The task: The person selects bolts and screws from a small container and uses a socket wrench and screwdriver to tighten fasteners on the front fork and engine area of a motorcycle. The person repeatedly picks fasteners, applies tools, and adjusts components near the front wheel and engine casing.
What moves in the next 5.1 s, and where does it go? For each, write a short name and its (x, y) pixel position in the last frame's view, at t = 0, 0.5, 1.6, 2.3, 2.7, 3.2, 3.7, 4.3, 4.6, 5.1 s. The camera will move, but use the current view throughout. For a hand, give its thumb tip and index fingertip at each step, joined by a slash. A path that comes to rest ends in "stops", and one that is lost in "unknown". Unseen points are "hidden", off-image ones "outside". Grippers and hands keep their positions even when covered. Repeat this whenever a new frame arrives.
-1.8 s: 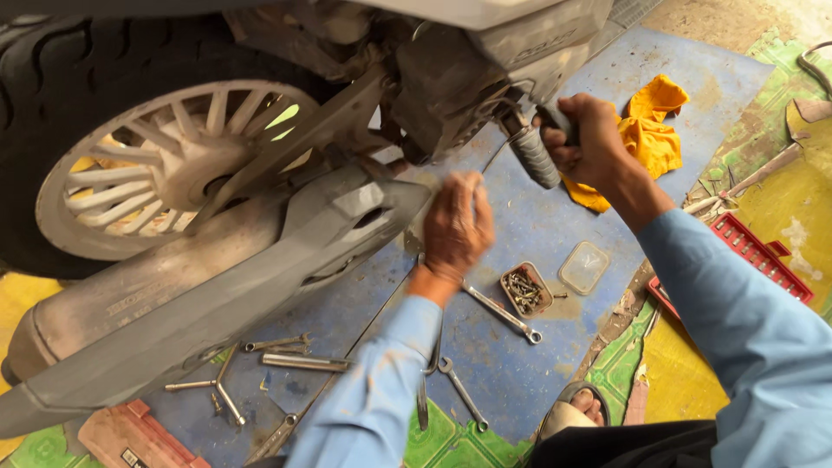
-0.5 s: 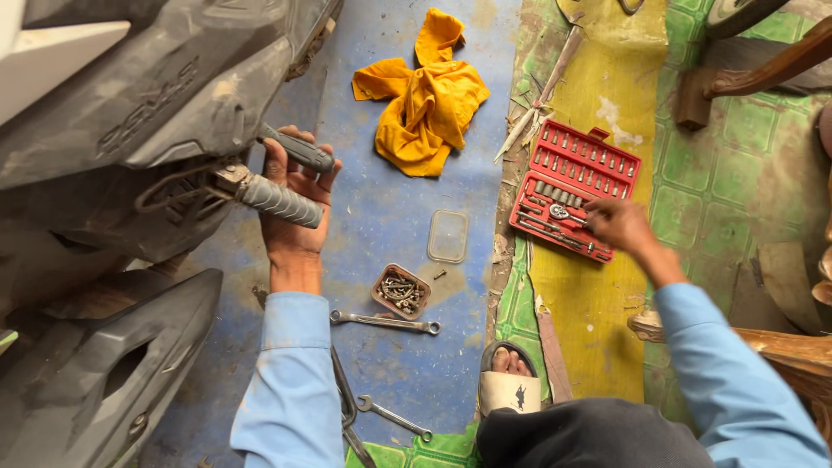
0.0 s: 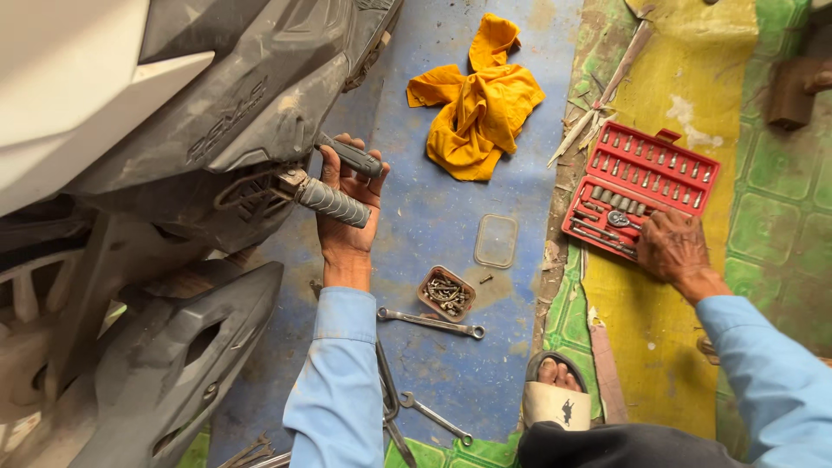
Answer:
red-handled ratchet wrench: (632, 224) (633, 228) (395, 215) (381, 214) (384, 209) (391, 196) (394, 190) (378, 211) (376, 208) (388, 192)
left hand: (322, 155)/(342, 140) (321, 157)/(343, 142) (326, 159)/(346, 147) (333, 150)/(354, 137) (336, 151)/(356, 139) (333, 148)/(361, 141) (332, 151)/(358, 143) (335, 151)/(359, 142) (336, 150)/(357, 141) (328, 160)/(346, 151)
right hand: (643, 238)/(648, 231) (647, 237)/(649, 226) (415, 174)/(398, 214) (410, 170)/(387, 197) (413, 168)/(388, 201) (415, 172)/(392, 189) (413, 175)/(391, 194) (404, 170)/(381, 198) (401, 171)/(368, 200) (372, 194)/(361, 186)

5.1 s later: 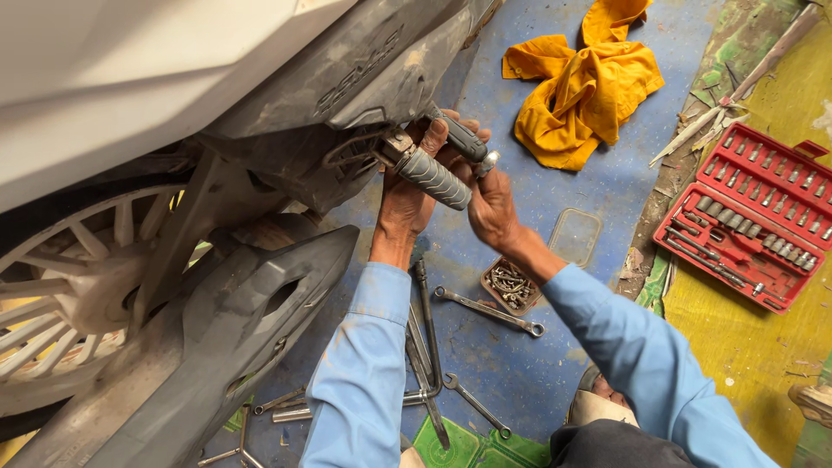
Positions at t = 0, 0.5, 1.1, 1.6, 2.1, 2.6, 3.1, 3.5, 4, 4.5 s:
red-handled ratchet wrench: (481, 170) (481, 174) (479, 174) (492, 159) (494, 157) (464, 198) (484, 170) (487, 165) (502, 150) (493, 161)
left hand: (436, 128)/(450, 120) (438, 122)/(459, 122) (436, 124)/(459, 123) (436, 124)/(455, 117) (436, 126)/(451, 117) (439, 127)/(449, 118) (444, 121)/(457, 109) (439, 114)/(461, 108) (431, 117)/(459, 101) (435, 111)/(452, 97)
right hand: (463, 169)/(452, 159) (502, 165)/(475, 172) (492, 173)/(467, 161) (494, 157)/(485, 162) (492, 157)/(485, 143) (492, 178)/(458, 186) (467, 157)/(460, 185) (459, 148)/(444, 178) (474, 131)/(476, 140) (456, 154)/(446, 157)

